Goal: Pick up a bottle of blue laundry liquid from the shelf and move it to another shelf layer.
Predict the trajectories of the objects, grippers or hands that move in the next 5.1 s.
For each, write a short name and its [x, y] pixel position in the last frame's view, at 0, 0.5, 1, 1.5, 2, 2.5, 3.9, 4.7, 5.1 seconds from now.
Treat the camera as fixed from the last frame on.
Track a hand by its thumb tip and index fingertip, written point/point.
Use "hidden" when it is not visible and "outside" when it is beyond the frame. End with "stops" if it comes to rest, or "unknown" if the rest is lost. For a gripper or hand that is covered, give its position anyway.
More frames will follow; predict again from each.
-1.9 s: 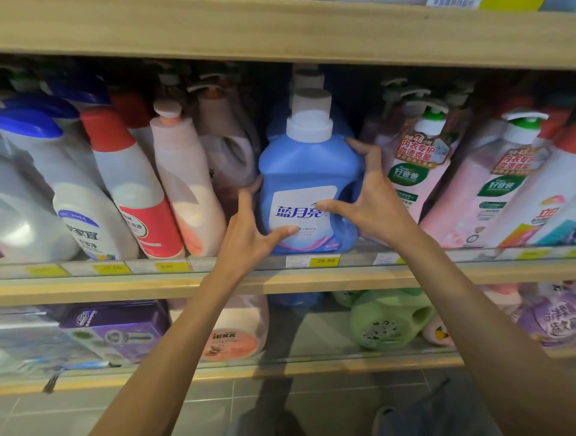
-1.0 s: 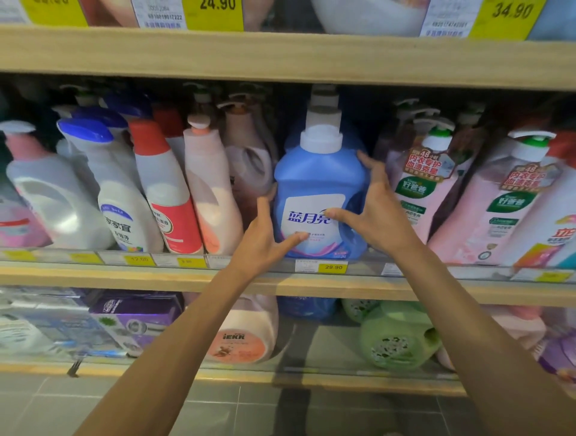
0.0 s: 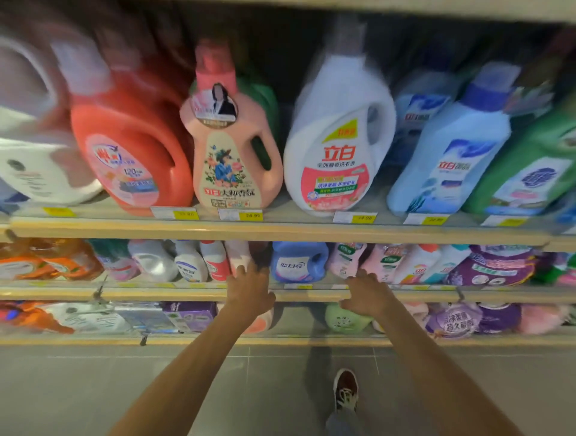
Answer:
left hand: [272, 293]/[266, 270] [286, 247]/[277, 223] [397, 142]/[367, 108] outside outside outside outside outside outside
right hand: [339, 301]/[349, 282] [390, 272]/[391, 243] [555, 175]/[537, 127] outside outside outside outside unknown

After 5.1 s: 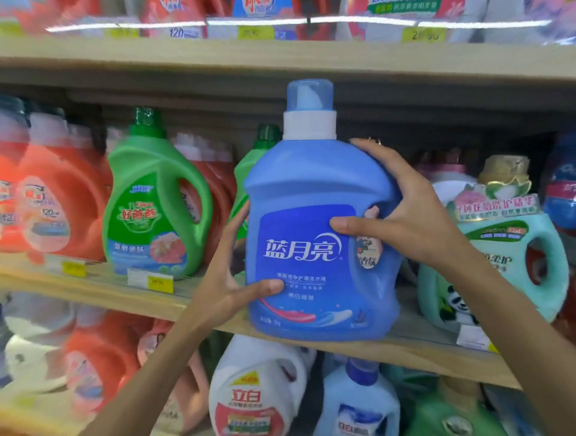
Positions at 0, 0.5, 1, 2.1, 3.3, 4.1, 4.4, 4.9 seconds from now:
blue detergent bottle with dark blue label: [321, 234] [166, 291] [0, 428] outside outside outside outside outside
left hand: [288, 280]/[252, 206] [109, 347]/[120, 263] outside outside outside outside outside outside
right hand: [337, 221]/[352, 142] [169, 280]/[209, 196] outside/[76, 284] outside outside outside outside outside

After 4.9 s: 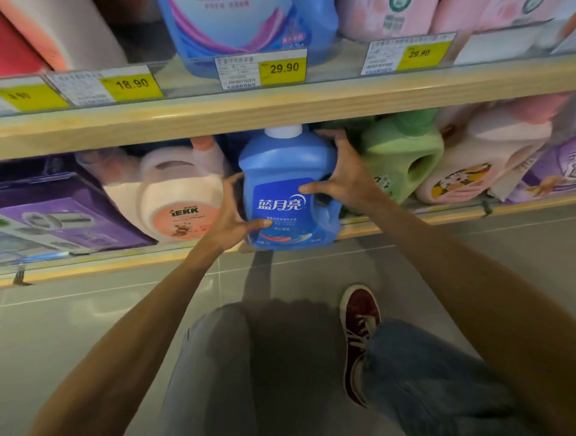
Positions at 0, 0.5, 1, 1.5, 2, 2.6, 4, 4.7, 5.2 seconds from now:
blue detergent bottle with dark blue label: [289, 189] [289, 175] [287, 186] [288, 184] [288, 190] [281, 184] stops
left hand: [267, 224]/[247, 183] [277, 207]/[246, 167] [278, 216]/[250, 179] [282, 211]/[252, 176] [257, 221]/[250, 199] [197, 217]/[187, 179] unknown
right hand: [296, 189]/[315, 132] [305, 185]/[325, 133] [302, 200]/[320, 149] [302, 202]/[321, 152] [320, 206]/[330, 166] [285, 213]/[296, 172] unknown

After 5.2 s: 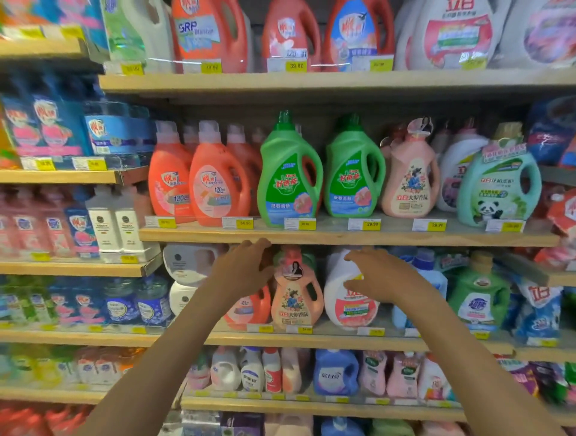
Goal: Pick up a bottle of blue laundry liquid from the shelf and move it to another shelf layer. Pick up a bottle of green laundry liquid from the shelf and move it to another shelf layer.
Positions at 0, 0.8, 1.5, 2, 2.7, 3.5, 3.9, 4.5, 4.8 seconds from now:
large green detergent bottle: [289, 178] [289, 178] [289, 179] [292, 178] [341, 181] [360, 179] stops
left hand: [275, 266]/[269, 242] [262, 196]/[251, 174] [280, 204]/[264, 171] [281, 202]/[269, 172] [325, 206]/[316, 175] [346, 206]/[337, 175] [347, 206]/[337, 175] [349, 206]/[333, 177] [343, 208]/[333, 178]
right hand: [344, 282]/[344, 254] [316, 185]/[322, 167] [291, 177]/[302, 135] [292, 177]/[307, 136] [344, 176]/[360, 135] [366, 178]/[383, 137] [367, 178]/[383, 137] [366, 178]/[382, 137] [368, 177]/[387, 137]

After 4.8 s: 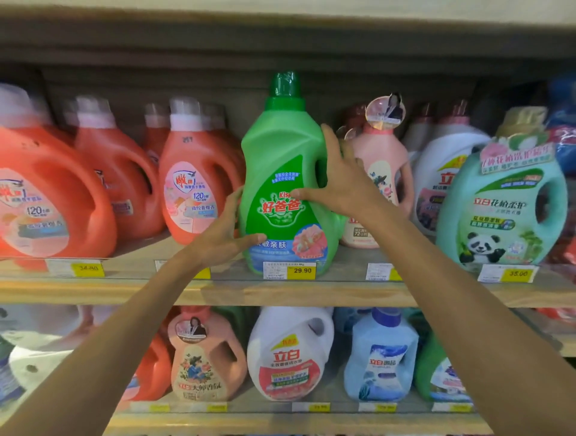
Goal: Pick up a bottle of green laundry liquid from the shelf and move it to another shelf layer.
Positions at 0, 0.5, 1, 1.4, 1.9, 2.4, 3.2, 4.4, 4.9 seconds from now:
pink detergent bottle with floral lady label: [205, 358] [205, 358] [205, 358] [205, 358] [198, 353] [206, 351] [209, 359] [148, 423] outside
left hand: [259, 241]/[246, 190] [215, 261]/[225, 231] [169, 354]/[180, 324] [141, 404]/[150, 377] [167, 381]/[166, 356] [191, 386]/[183, 345] [193, 393]/[185, 353] outside/[94, 419] outside
right hand: [291, 195]/[326, 125] [292, 260]/[303, 212] [234, 345]/[247, 297] [196, 407]/[206, 361] [208, 366]/[223, 342] [202, 371]/[234, 318] [197, 379]/[226, 325] outside/[179, 351] outside/[262, 364]

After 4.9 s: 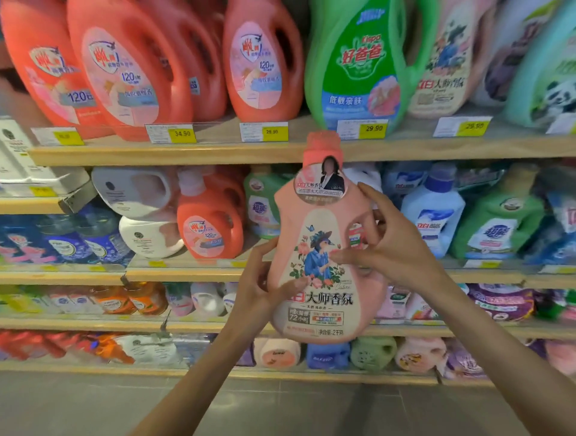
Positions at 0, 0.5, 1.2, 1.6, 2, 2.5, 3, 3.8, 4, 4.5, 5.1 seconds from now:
pink detergent bottle with floral lady label: [326, 256] [510, 235] outside [553, 47] [542, 9] [543, 15] [518, 42] [516, 40] [514, 40] [526, 34] [555, 34]
left hand: [304, 284]/[285, 243] [476, 265]/[430, 216] [557, 126]/[507, 87] [521, 64]/[493, 35] [507, 38]/[480, 8] [500, 57]/[470, 20] [483, 78]/[453, 50] [478, 81]/[455, 40] [473, 84]/[445, 45] [487, 84]/[445, 49] [555, 153]/[532, 131]
right hand: [331, 257]/[358, 183] [518, 231]/[542, 132] outside [563, 29]/outside outside [544, 24]/outside [515, 49]/outside [511, 50]/outside [508, 52]/outside [510, 50]/outside outside/[562, 128]

